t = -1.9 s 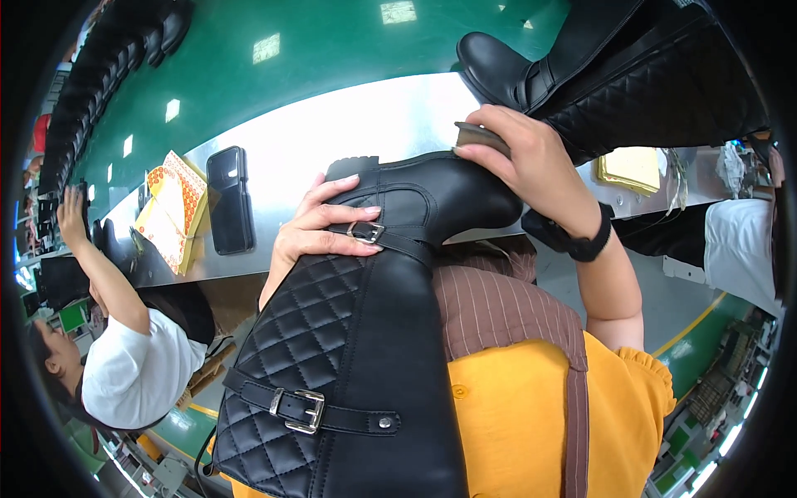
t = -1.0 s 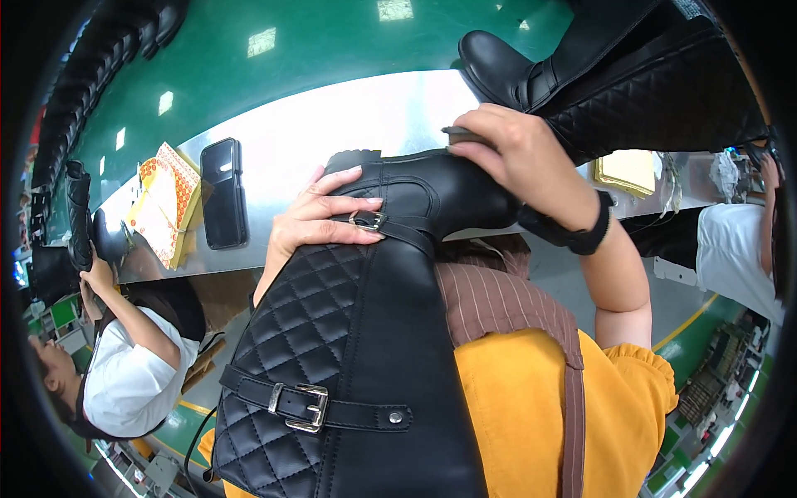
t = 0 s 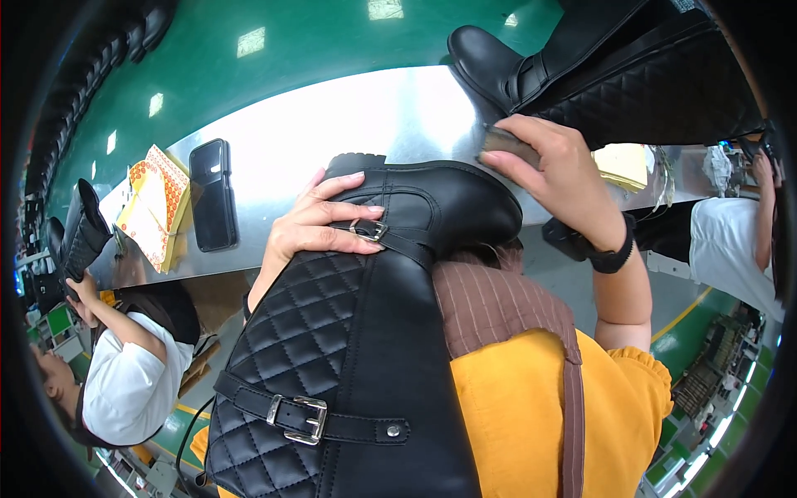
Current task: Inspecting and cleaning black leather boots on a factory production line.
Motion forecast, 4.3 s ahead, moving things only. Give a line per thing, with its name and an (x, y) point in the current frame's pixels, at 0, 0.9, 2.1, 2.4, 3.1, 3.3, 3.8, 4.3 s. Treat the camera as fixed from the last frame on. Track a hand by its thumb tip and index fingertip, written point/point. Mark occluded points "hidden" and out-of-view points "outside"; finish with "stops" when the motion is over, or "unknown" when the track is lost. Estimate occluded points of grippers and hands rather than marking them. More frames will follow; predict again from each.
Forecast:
black quilted leather boot: (365, 324) (368, 324) (371, 329) (368, 324) (370, 325) (370, 320) (310, 301) (232, 89)
left hand: (364, 264)/(370, 250) (366, 265)/(372, 247) (365, 268)/(378, 251) (371, 267)/(375, 253) (372, 267)/(376, 250) (370, 264)/(374, 247) (319, 239)/(331, 210) (315, 142)/(289, 122)
right hand: (496, 160)/(504, 134) (488, 162)/(491, 141) (662, 148)/(671, 141) (537, 196)/(534, 179) (478, 165)/(483, 167) (475, 163)/(477, 164) (498, 142)/(505, 139) (431, 181)/(425, 147)

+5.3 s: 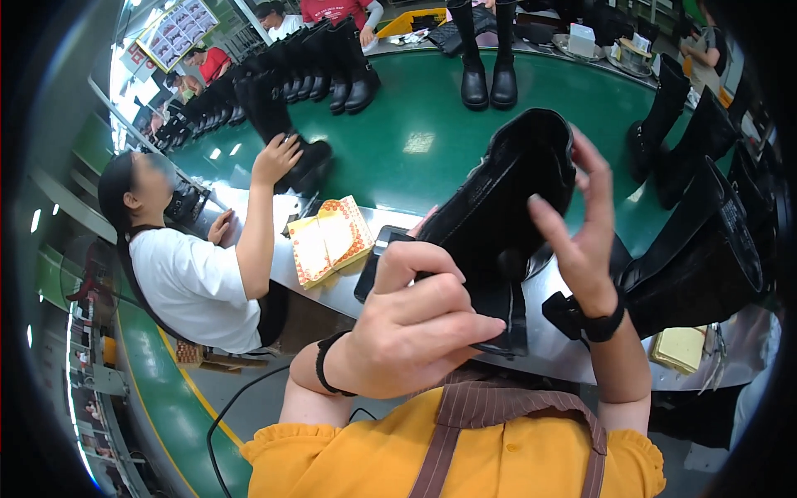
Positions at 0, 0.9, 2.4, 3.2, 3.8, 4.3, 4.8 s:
black quilted leather boot: (498, 224) (507, 213) (466, 196) (482, 209) (457, 211) (467, 208) (518, 197)
left hand: (460, 332)/(491, 324) (479, 326)/(511, 319) (465, 253)/(441, 229) (453, 316)/(339, 232) (490, 310)/(490, 287) (491, 312)/(489, 290) (507, 234)/(536, 167)
right hand: (538, 185)/(547, 141) (594, 49)/(590, 41) (506, 187)/(529, 117) (548, 252)/(566, 212) (507, 290)/(511, 311) (535, 253)/(530, 290) (520, 249)/(520, 272)

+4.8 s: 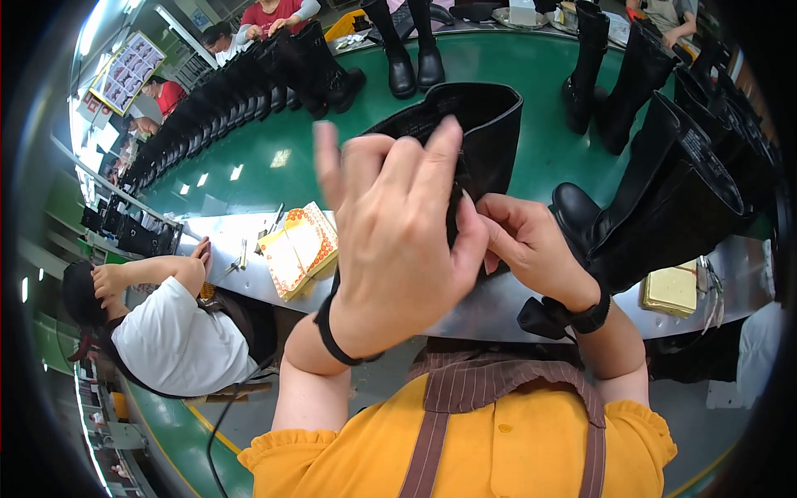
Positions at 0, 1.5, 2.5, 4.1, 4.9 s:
black quilted leather boot: (455, 168) (428, 206) (428, 206) (444, 213) (521, 148)
black quilted leather boot: (654, 199) (673, 209) (676, 210) (662, 251) (604, 153)
left hand: (445, 204)/(458, 133) (569, 264)/(568, 245) (669, 188)/(666, 234) (535, 268)/(528, 230) (483, 208)/(524, 204)
right hand: (467, 219)/(475, 242) (708, 224)/(737, 204) (597, 294)/(608, 271) (577, 275)/(581, 237) (621, 231)/(588, 216)

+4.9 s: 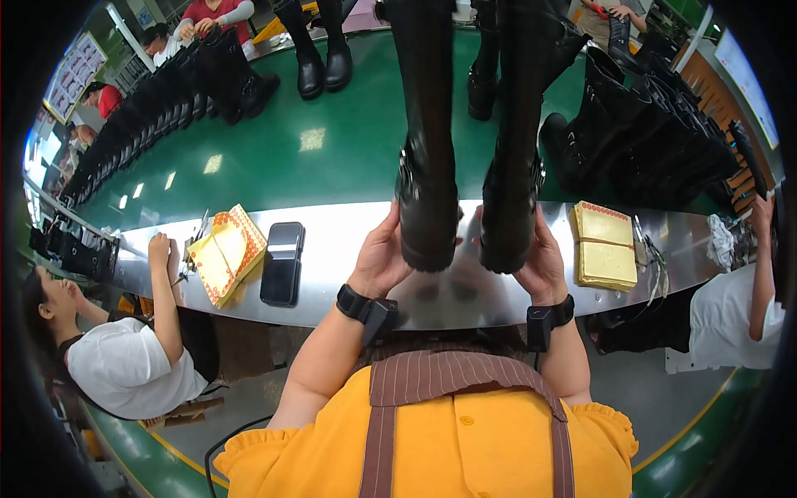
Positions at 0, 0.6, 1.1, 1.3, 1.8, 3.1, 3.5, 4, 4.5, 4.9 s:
black quilted leather boot: (427, 137) (396, 130) (394, 108) (395, 106) (403, 120) (406, 11) (389, 33) stops
black quilted leather boot: (517, 137) (489, 127) (491, 107) (492, 107) (505, 134) outside (422, 25) stops
black buckled leather boot: (484, 62) (484, 62) (484, 62) (484, 62) (484, 62) (484, 62) (484, 62) (484, 62) (460, 32) (353, 29)
black buckled leather boot: (545, 64) (545, 64) (545, 64) (545, 64) (545, 64) (545, 64) (545, 64) (545, 64) (499, 51) (380, 34)
left hand: (388, 199)/(433, 192) (371, 205)/(400, 194) (377, 210)/(389, 192) (375, 210)/(392, 194) (381, 210)/(421, 198) (325, 199)/(337, 196) (336, 209)/(345, 207) (378, 197)/(382, 186) (508, 78)/(480, 65) (373, 68)/(364, 73)
right hand: (536, 211)/(501, 200) (531, 209)/(507, 200) (527, 215)/(501, 204) (527, 219)/(503, 205) (482, 255)/(533, 168) (395, 44)/(426, 30) (396, 98)/(409, 72) (512, 120)/(526, 113) (487, 126)/(488, 99) (507, 164)/(507, 158)

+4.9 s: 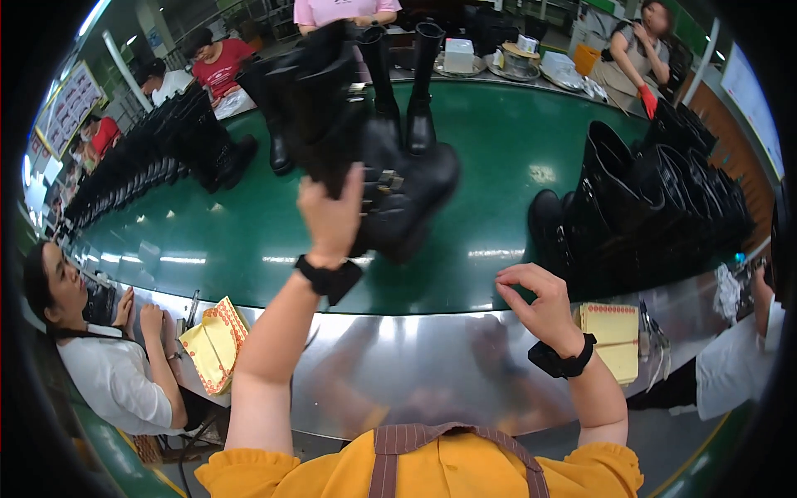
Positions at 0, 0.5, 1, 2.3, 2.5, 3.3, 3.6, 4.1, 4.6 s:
black buckled leather boot: (318, 143) (246, 196) (105, 409) stops
black buckled leather boot: (359, 131) (272, 182) (263, 254) stops
black quilted leather boot: (595, 224) (595, 224) (585, 241) (359, 344) (356, 323) (379, 366) (361, 330) (346, 292) (352, 302)
black quilted leather boot: (629, 212) (629, 212) (610, 249) (612, 395) stops
left hand: (355, 167)/(346, 172) (273, 210)/(256, 208) (450, 344)/(421, 267) (385, 441)/(371, 422) (361, 439)/(342, 423) outside (399, 422)/(252, 370) (416, 391)/(410, 368) (408, 394)/(377, 358)
right hand: (505, 288)/(505, 281) (626, 255)/(653, 225) (611, 212)/(648, 188) (454, 356)/(477, 300) (415, 309)/(423, 288) (463, 288)/(433, 278) (471, 366)/(475, 316) (424, 370)/(431, 379) (423, 375)/(420, 396)

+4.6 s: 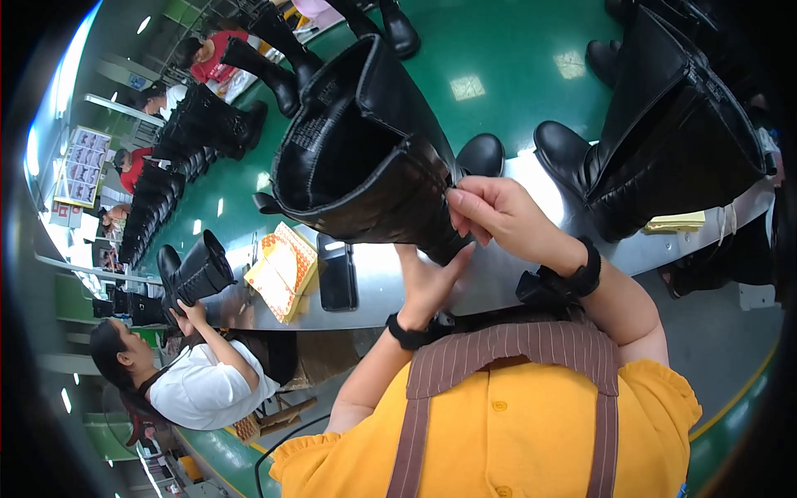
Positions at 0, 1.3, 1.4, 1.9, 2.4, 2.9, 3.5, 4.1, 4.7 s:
black quilted leather boot: (380, 162) (408, 159) (399, 157) (395, 154) (431, 155) (396, 178) (402, 198) (357, 211) (359, 201)
left hand: (460, 247)/(419, 214) (460, 215)/(450, 206) (462, 214)/(448, 202) (402, 169)/(429, 103) (434, 177)/(308, 149) (345, 140)/(270, 100) (482, 257)/(374, 226) (412, 246)/(371, 239) (564, 202)/(557, 175)
right hand: (453, 192)/(461, 225) (476, 175)/(483, 217) (466, 167)/(476, 213) (460, 172)/(469, 209) (470, 150)/(482, 200) (436, 134)/(457, 195) (487, 159)/(510, 234) (719, 158)/(753, 141) unknown

